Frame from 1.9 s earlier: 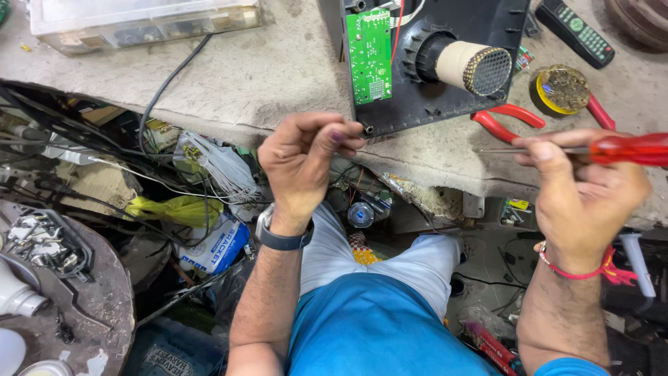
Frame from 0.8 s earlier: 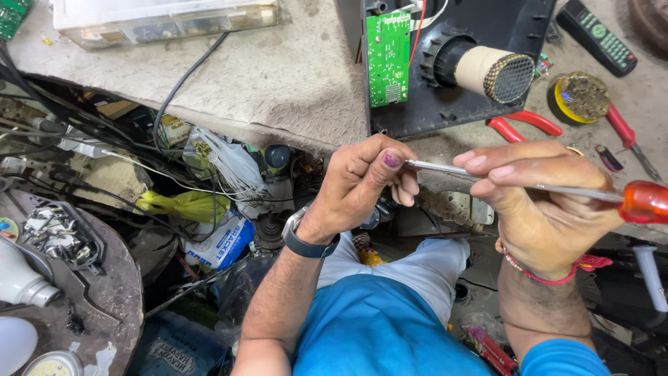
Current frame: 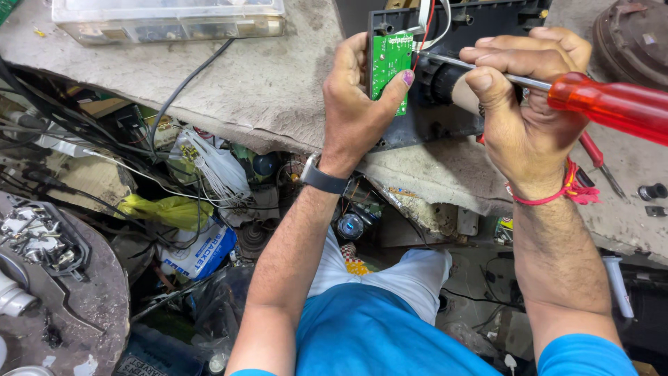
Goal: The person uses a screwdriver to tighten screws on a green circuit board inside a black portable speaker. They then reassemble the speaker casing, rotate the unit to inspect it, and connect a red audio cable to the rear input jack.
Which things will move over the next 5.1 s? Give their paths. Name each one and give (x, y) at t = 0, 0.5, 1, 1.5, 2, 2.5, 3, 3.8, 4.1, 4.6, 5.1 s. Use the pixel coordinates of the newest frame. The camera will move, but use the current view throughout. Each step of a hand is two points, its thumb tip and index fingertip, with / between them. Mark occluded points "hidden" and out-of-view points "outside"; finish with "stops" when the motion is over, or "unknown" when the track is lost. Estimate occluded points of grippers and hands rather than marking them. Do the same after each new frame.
red-handled screwdriver: (569, 92) (564, 92) (540, 108) (528, 118) (521, 115) (535, 114) (548, 102) (542, 118) (535, 129) (544, 113) (542, 108)
black speaker front panel with green circuit board: (449, 71) (452, 74) (468, 49) (454, 74) (444, 64) (452, 67) (458, 64) stops
small metal screw: (416, 52) (415, 54) (411, 52) (407, 50) (403, 48) (408, 53) stops
left hand: (406, 74)/(380, 36) (410, 73)/(380, 33) (427, 69)/(436, 47) (418, 59)/(409, 22) (401, 54)/outside (410, 63)/(359, 7) (417, 79)/(369, 27) (420, 79)/(376, 52) (420, 82)/(378, 53) stops
right hand: (470, 68)/(486, 63) (458, 69)/(480, 64) (434, 77)/(449, 77) (533, 142)/outside (535, 145)/outside (550, 135)/outside (551, 136)/outside (550, 146)/outside (548, 147)/(659, 132) (547, 144)/(647, 130) (541, 153)/(627, 137)

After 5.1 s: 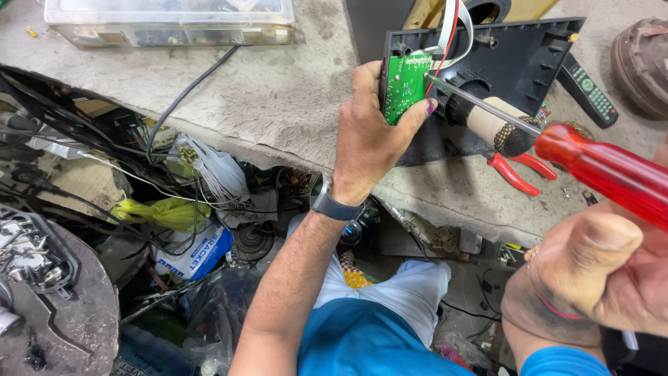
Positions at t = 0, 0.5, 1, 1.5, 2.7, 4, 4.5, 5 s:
red-handled screwdriver: (566, 147) (553, 155) (567, 147) (561, 163) outside hidden (609, 277) (576, 339)
black speaker front panel with green circuit board: (475, 89) (474, 91) (480, 94) (466, 82) (447, 101) stops
left hand: (431, 103)/(390, 70) (431, 103)/(393, 68) (436, 107)/(398, 74) (421, 96)/(392, 64) (564, 197)/(573, 191) (550, 165)/(564, 180) (474, 215)/(484, 221) (410, 209)/(415, 212)
right hand: (562, 195)/(654, 187) (557, 194)/(635, 182) (564, 183)/(631, 174) (531, 182)/(636, 184) outside unknown

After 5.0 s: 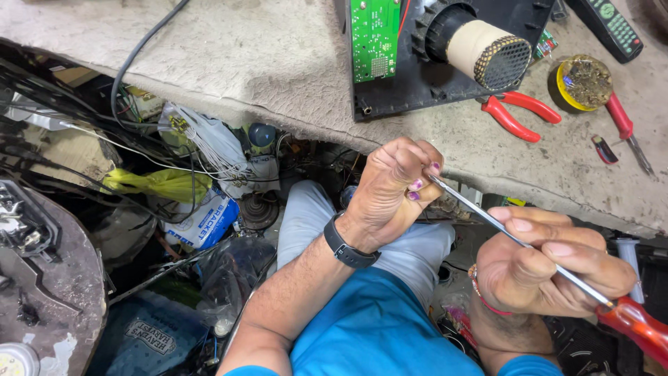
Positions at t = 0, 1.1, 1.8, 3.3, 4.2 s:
red-handled screwdriver: (600, 300) (589, 292) (593, 226) (516, 169) (509, 169)
black speaker front panel with green circuit board: (449, 37) (449, 37) (449, 37) (453, 18) (466, 23)
small metal screw: (429, 175) (423, 169) (414, 105) hidden (373, 82)
left hand: (409, 165)/(416, 169) (403, 157)/(412, 165) (387, 144)/(381, 112) (402, 92)/(389, 65) (397, 84)/(362, 60)
right hand: (537, 249)/(572, 249) (504, 234)/(532, 229) (501, 170)/(531, 159) (405, 96)/(442, 115) (552, 210)/(624, 208)

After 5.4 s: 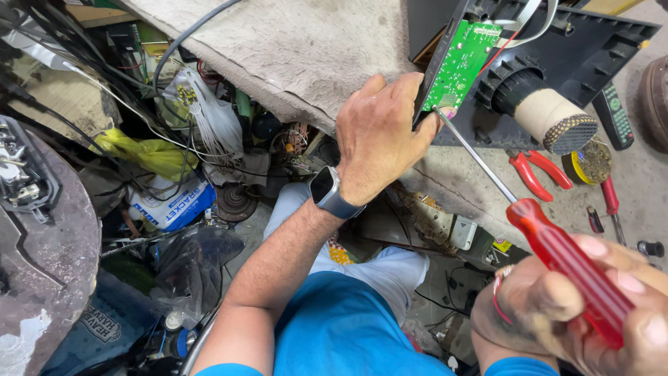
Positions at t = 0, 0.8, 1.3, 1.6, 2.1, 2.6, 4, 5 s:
red-handled screwdriver: (534, 225) (547, 216) (538, 213) (542, 215) (541, 217) (533, 219) (584, 299) (576, 252)
left hand: (444, 114)/(424, 89) (447, 114)/(424, 83) (443, 114)/(423, 80) (439, 115)/(424, 83) (443, 114)/(422, 90) (440, 116)/(413, 96) (394, 116)/(425, 107) (412, 151)/(432, 141)
right hand: (587, 287)/outside (592, 278)/outside (570, 281)/outside (594, 277)/outside (571, 268)/outside (524, 251)/(660, 302) (502, 229)/(530, 229) (482, 204)/(501, 202)

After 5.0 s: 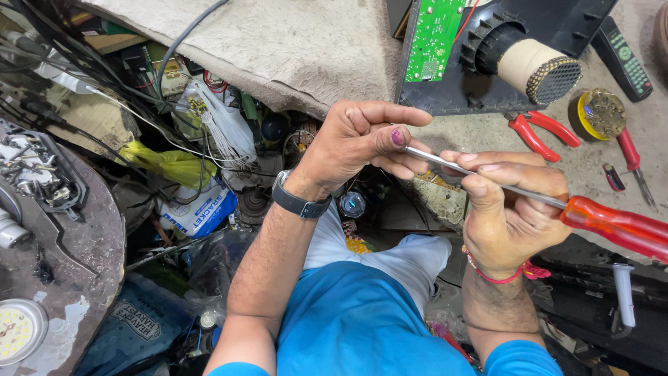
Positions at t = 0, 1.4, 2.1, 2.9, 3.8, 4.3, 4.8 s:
red-handled screwdriver: (576, 212) (574, 134) (563, 147) (561, 142) (524, 153) (543, 163) hidden
black speaker front panel with green circuit board: (499, 40) (510, 27) (524, 35) (516, 36) (511, 43) (520, 49) (509, 60)
small metal screw: (406, 148) (428, 50) hidden hidden (430, 52) (437, 63) hidden
left hand: (403, 130)/(427, 118) (427, 75)/(400, 8) (456, 74)/(462, 59) (432, 72)/(444, 56) (428, 70)/(415, 16) (436, 75)/(424, 43) (440, 69)/outside
right hand: (474, 173)/(496, 169) (483, 81)/(507, 78) (479, 108)/(521, 94) (521, 198)/(658, 184) (568, 189)/outside (565, 205)/outside unknown

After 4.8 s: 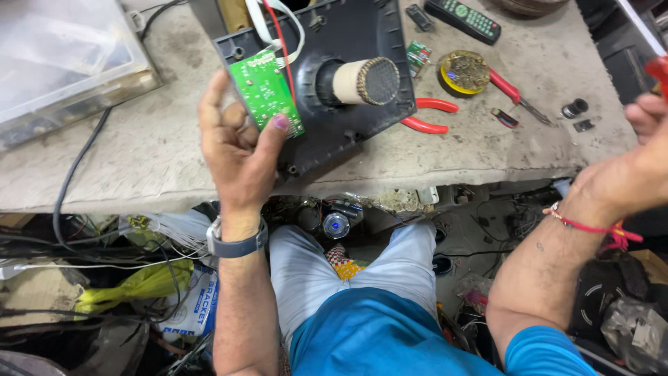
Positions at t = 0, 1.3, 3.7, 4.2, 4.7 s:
black speaker front panel with green circuit board: (324, 81) (320, 41) (418, 25) (405, 22) (411, 33)
black wooden speaker cabinet: (238, 15) (238, 15) hidden outside outside
left hand: (282, 110)/(224, 60) (260, 85)/(222, 20) unknown

